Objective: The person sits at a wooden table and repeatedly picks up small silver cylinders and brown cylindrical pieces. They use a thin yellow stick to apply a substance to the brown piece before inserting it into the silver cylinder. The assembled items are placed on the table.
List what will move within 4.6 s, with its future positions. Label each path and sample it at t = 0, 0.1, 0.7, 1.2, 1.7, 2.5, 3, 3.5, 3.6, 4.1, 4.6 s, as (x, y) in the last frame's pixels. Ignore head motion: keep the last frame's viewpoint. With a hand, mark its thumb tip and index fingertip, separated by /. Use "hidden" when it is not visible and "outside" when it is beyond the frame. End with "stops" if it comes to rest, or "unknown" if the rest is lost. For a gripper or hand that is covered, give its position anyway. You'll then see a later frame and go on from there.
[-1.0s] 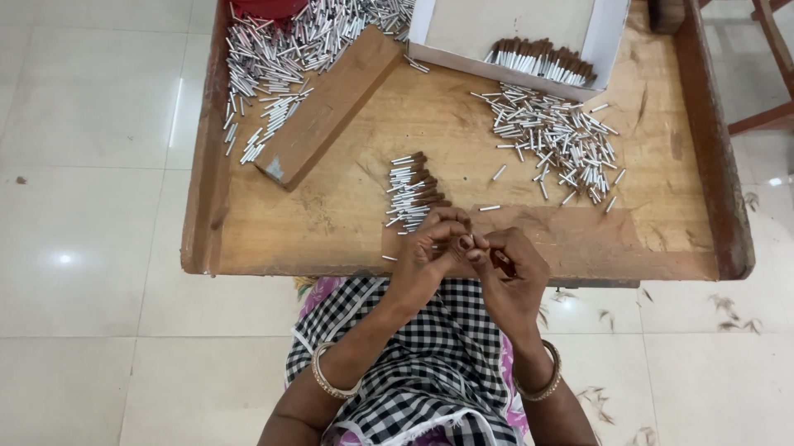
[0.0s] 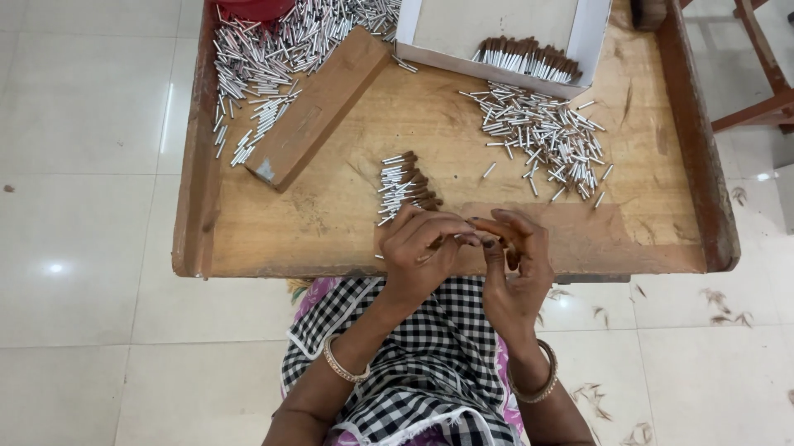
thin yellow stick: (486, 227) (498, 222) (498, 227) (498, 192) (498, 163) (478, 221) hidden hidden hidden (522, 184) (488, 230)
silver cylinder with brown tip: (464, 235) (453, 226) (459, 220) (469, 230) (434, 192) hidden hidden hidden hidden hidden hidden
silver cylinder with brown tip: (489, 170) (489, 170) (489, 170) (489, 170) (492, 171) (437, 212) (453, 221) (461, 243) (459, 246) (404, 187) hidden
silver cylinder with brown tip: (533, 187) (533, 187) (533, 187) (533, 187) (533, 187) (533, 187) (533, 187) (533, 187) (533, 187) (513, 198) (443, 219)
left hand: (464, 231)/(466, 226) (460, 228)/(459, 221) (459, 227)/(465, 216) (463, 243)/(472, 232) (419, 204)/(430, 189) (445, 211)/(445, 211) (453, 226)/(457, 218) (468, 260)/(473, 249) (465, 257)/(469, 250) (409, 207)/(419, 189) (451, 223)/(451, 215)
right hand: (489, 237)/(500, 217) (499, 240)/(502, 222) (501, 237)/(496, 228) (493, 232)/(481, 222) (496, 185)/(503, 186) (505, 229)/(496, 221) (490, 233)/(487, 221) (486, 247)/(481, 241) (475, 258)/(478, 247) (525, 200)/(527, 195) (501, 238)/(497, 227)

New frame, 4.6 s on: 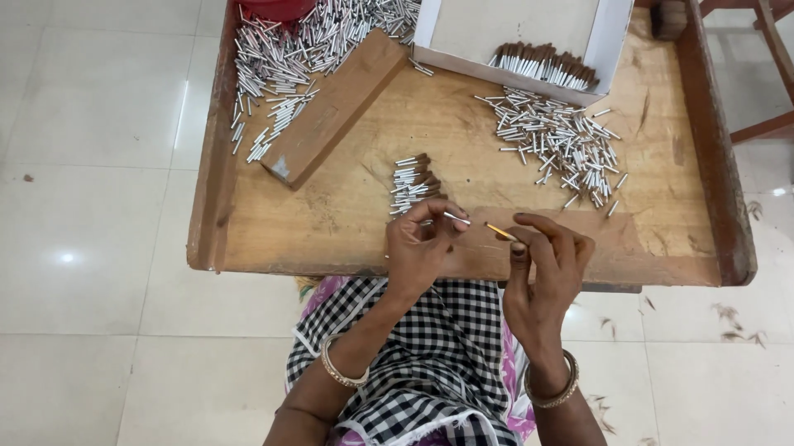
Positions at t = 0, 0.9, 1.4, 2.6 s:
silver cylinder with brown tip: (457, 218) (480, 244) (480, 237) hidden
left hand: (462, 223)/(463, 216) (474, 252)/(482, 242) (479, 245)/(478, 238) (467, 215)/(466, 210)
right hand: (512, 240)/(509, 228) (491, 239)/(488, 233) (481, 250)/(487, 249) (521, 233)/(510, 227)

